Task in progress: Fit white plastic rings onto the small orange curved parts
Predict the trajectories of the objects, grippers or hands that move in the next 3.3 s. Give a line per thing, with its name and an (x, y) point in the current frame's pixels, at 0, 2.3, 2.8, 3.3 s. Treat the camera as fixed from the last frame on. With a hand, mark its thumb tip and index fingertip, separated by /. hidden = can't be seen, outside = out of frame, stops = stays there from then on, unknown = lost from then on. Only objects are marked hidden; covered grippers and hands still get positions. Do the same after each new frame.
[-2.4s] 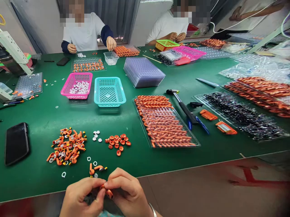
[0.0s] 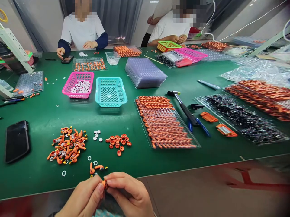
right hand: (109, 187)/(105, 186) (117, 156)/(113, 156) (136, 101)/(136, 97) (139, 103)/(134, 105)

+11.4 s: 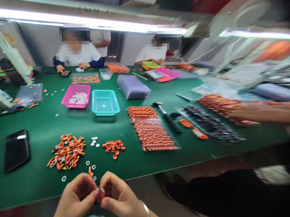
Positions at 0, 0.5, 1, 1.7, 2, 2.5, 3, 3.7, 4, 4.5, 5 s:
orange curved part with yellow tip: (102, 193) (98, 191) (104, 190) (106, 185) (105, 183) (102, 186) (102, 186) (104, 179) (102, 180) (105, 178) (105, 176)
white plastic ring: (100, 190) (97, 190) (100, 191) (101, 187) (100, 184) (99, 185) (98, 187) (100, 179) (99, 181) (101, 175) (102, 176)
right hand: (97, 203)/(100, 195) (103, 195)/(99, 197) (105, 192)/(104, 196) (101, 185)/(103, 191) (102, 181)/(103, 190) (99, 182)/(102, 193) (99, 186)/(102, 193) (101, 177)/(103, 185) (100, 178)/(102, 187) (103, 173)/(103, 183) (103, 174)/(103, 183)

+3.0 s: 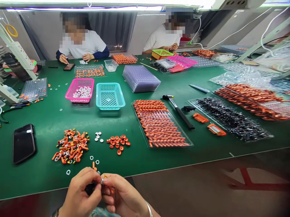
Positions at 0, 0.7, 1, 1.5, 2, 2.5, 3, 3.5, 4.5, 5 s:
orange curved part with yellow tip: (106, 180) (108, 174) (106, 175) (109, 172) (109, 171) (110, 179) (109, 176) (111, 187) (113, 192) (113, 192)
white plastic ring: (102, 180) (103, 173) (103, 175) (105, 170) (105, 170) (106, 177) (106, 173) (106, 179) stops
left hand: (98, 181)/(101, 188) (100, 176)/(105, 178) (99, 176)/(103, 183) (102, 174)/(106, 175) (102, 172)/(106, 178) (101, 176)/(105, 184) (103, 175)/(107, 181) (102, 182)/(109, 190) (101, 181)/(106, 190) (101, 180)/(105, 188)
right hand: (103, 180)/(106, 187) (105, 171)/(107, 179) (103, 173)/(105, 181) (107, 168)/(107, 177) (107, 168)/(107, 177) (106, 174)/(108, 182) (107, 176)/(106, 173) (106, 188)/(108, 179) (108, 184)/(106, 181) (108, 182)/(107, 179)

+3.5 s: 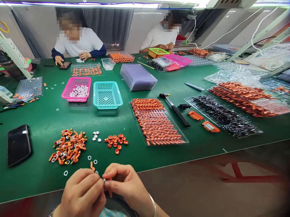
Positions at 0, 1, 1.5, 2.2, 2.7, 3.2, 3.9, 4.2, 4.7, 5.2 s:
orange curved part with yellow tip: (109, 188) (111, 193) (111, 192) (110, 192) (110, 191) (108, 192) (118, 182) (123, 174) (120, 167) (111, 174)
white plastic ring: (104, 180) (105, 184) (106, 182) (104, 182) (104, 180) (103, 183) (113, 174) (118, 169) (114, 169) hidden
white round disc: (99, 140) (99, 140) (99, 140) (99, 140) (99, 140) (99, 140) (99, 140) (100, 146) (101, 159) (103, 176)
left hand: (100, 183)/(107, 190) (99, 182)/(104, 191) (99, 181)/(103, 189) (99, 181)/(102, 191) (99, 182)/(102, 189) (98, 181)/(100, 190) (87, 164)/(93, 162) (99, 139)/(102, 140) (104, 159)/(108, 160) (106, 180)/(106, 177)
right hand: (104, 189)/(106, 180) (106, 185)/(103, 181) (106, 182)/(105, 180) (105, 183)/(104, 181) (105, 182)/(104, 179) (103, 183)/(103, 180) (114, 172)/(114, 170) (120, 167)/(121, 166) (115, 168)/(117, 164) (106, 177)/(109, 168)

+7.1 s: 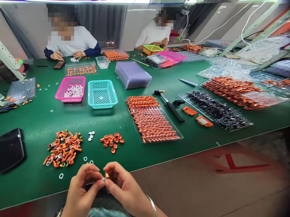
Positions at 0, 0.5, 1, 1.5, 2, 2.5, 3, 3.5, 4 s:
orange curved part with yellow tip: (107, 177) (127, 163) (122, 162) (116, 169) (115, 172) (114, 174) (113, 175) (111, 181) (110, 182)
white round disc: (103, 180) (121, 161) (117, 161) (110, 168) (107, 171) (106, 171) (105, 174) (105, 176) (104, 179)
orange round cap: (102, 140) (106, 137) (106, 150) (105, 170) (103, 172) (103, 173) (105, 176) (104, 178) (102, 180)
left hand: (102, 180)/(98, 174) (106, 140)/(108, 142) (106, 156)/(108, 156) (107, 172)/(110, 170) (104, 175)/(108, 170) (103, 174)/(106, 172) (104, 176)/(108, 176) (102, 189)/(109, 188) (106, 183)/(104, 181)
right hand: (103, 182)/(104, 178) (123, 158)/(124, 166) (116, 161)/(117, 162) (112, 169)/(113, 173) (111, 171)/(112, 176) (110, 173)/(111, 178) (108, 177)/(111, 178) (103, 191)/(108, 188) (106, 181)/(104, 181)

